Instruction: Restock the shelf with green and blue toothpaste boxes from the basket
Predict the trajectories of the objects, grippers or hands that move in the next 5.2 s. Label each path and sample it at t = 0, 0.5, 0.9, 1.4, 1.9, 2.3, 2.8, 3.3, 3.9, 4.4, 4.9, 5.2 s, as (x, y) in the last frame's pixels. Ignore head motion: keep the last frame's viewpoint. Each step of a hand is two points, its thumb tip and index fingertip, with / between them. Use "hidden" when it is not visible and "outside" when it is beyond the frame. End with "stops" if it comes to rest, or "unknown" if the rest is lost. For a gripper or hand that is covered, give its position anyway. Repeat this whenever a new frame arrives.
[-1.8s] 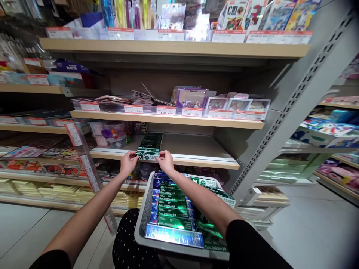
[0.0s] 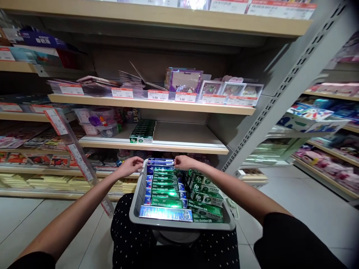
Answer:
green and white toothpaste box: (164, 169) (163, 170) (163, 168) (163, 163) (161, 160) (143, 144) (141, 143) (143, 140) stops
left hand: (143, 164)/(144, 161) (159, 172)/(157, 174) (158, 173)/(155, 167) (158, 163)/(155, 164) (154, 160)/(151, 158) (134, 143)/(132, 139) (131, 142)/(131, 138) (134, 139)/(132, 136) (136, 137)/(132, 136) (135, 139)/(132, 135) (138, 158)/(141, 155) (151, 178)/(155, 173)
right hand: (176, 167)/(175, 165) (178, 175)/(176, 174) (177, 173)/(176, 165) (175, 167)/(176, 168) (169, 161)/(174, 160) (153, 143)/(157, 140) (151, 144)/(152, 141) (153, 140)/(154, 137) (153, 138)/(155, 137) (152, 140)/(155, 138) (171, 162)/(169, 159) (180, 177)/(179, 174)

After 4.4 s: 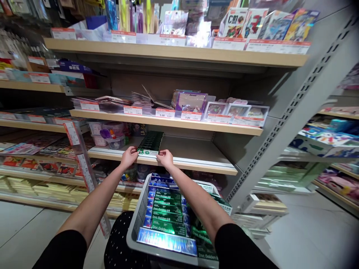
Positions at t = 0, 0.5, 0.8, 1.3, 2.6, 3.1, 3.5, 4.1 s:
green and white toothpaste box: (167, 192) (167, 192) (167, 192) (167, 193) (155, 171) (147, 156) stops
left hand: (140, 153)/(138, 149) (141, 173)/(144, 170) (153, 196)/(158, 192) (153, 200)/(161, 191) (147, 171)/(143, 169) (137, 155)/(137, 153) (138, 154)/(138, 151) (139, 153)/(138, 150)
right hand: (157, 156)/(160, 154) (175, 180)/(173, 176) (184, 199)/(183, 195) (185, 203)/(179, 194) (165, 171)/(168, 168) (156, 159)/(158, 155) stops

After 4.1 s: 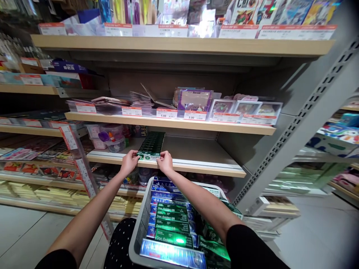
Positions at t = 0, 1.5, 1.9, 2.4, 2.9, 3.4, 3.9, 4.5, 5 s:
green and white toothpaste box: (172, 207) (169, 208) (167, 203) (168, 202) (150, 166) (147, 158) (149, 152) stops
left hand: (139, 156)/(138, 153) (159, 207)/(161, 199) (156, 202)/(153, 194) (155, 200)/(151, 197) (141, 166)/(137, 162) (138, 156)/(134, 154) (141, 149)/(137, 148) (152, 185)/(156, 181) (161, 225)/(165, 211)
right hand: (158, 159)/(160, 155) (183, 212)/(178, 205) (177, 207)/(180, 200) (176, 203)/(179, 196) (160, 169)/(162, 163) (157, 160)/(158, 155) (159, 151)/(160, 148) (170, 190)/(164, 186) unknown

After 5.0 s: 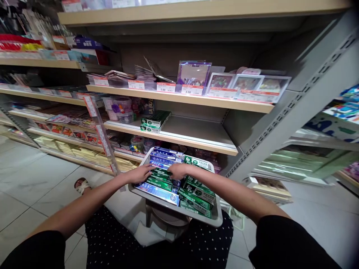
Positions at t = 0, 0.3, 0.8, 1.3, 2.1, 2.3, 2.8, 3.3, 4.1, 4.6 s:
green and white toothpaste box: (162, 173) (163, 172) (162, 171) (158, 158) (148, 124) (149, 124) (151, 124) stops
left hand: (152, 173)/(158, 167) (154, 169)/(157, 166) (154, 170)/(156, 167) (151, 159)/(151, 155) (141, 123)/(140, 120) (142, 123)/(141, 120) (144, 122)/(142, 119) (146, 121)/(143, 118) (151, 177)/(156, 172) (153, 175)/(156, 168)

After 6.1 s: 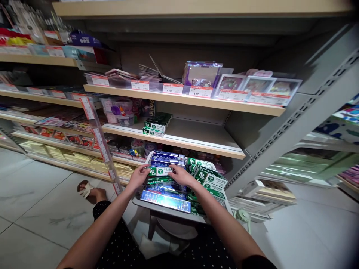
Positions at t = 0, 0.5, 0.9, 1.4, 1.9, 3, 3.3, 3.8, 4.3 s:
green and white toothpaste box: (160, 171) (154, 130) (155, 127) (155, 127) (155, 125) (155, 125) (155, 125) (155, 125) hidden
green and white toothpaste box: (160, 180) (160, 180) (160, 180) (160, 180) (160, 180) (160, 179) (161, 177) (160, 170) (154, 127)
left hand: (151, 168)/(150, 164) (145, 127)/(144, 124) (147, 124)/(145, 121) (147, 123)/(146, 120) (144, 138)/(145, 134) (150, 176)/(154, 173) (150, 175)/(153, 172) (152, 168)/(149, 165) (146, 127)/(144, 123)
right hand: (168, 172)/(168, 166) (163, 131)/(166, 128) (163, 128)/(165, 125) (164, 126)/(166, 124) (171, 141)/(172, 137) (170, 178)/(172, 174) (171, 177)/(173, 174) (171, 171)/(173, 167) (163, 130)/(166, 128)

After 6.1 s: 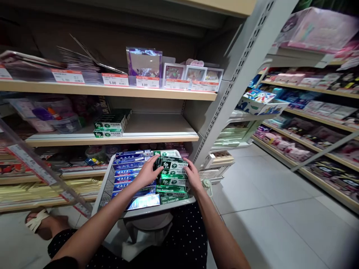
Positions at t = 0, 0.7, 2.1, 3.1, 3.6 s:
green and white toothpaste box: (173, 164) (131, 173) (126, 150) (109, 127) (109, 125)
green and white toothpaste box: (173, 172) (132, 181) stops
left hand: (163, 167)/(161, 155) (118, 176)/(117, 173) (112, 150)/(111, 143) (96, 125)/(96, 122) (97, 124)/(95, 119)

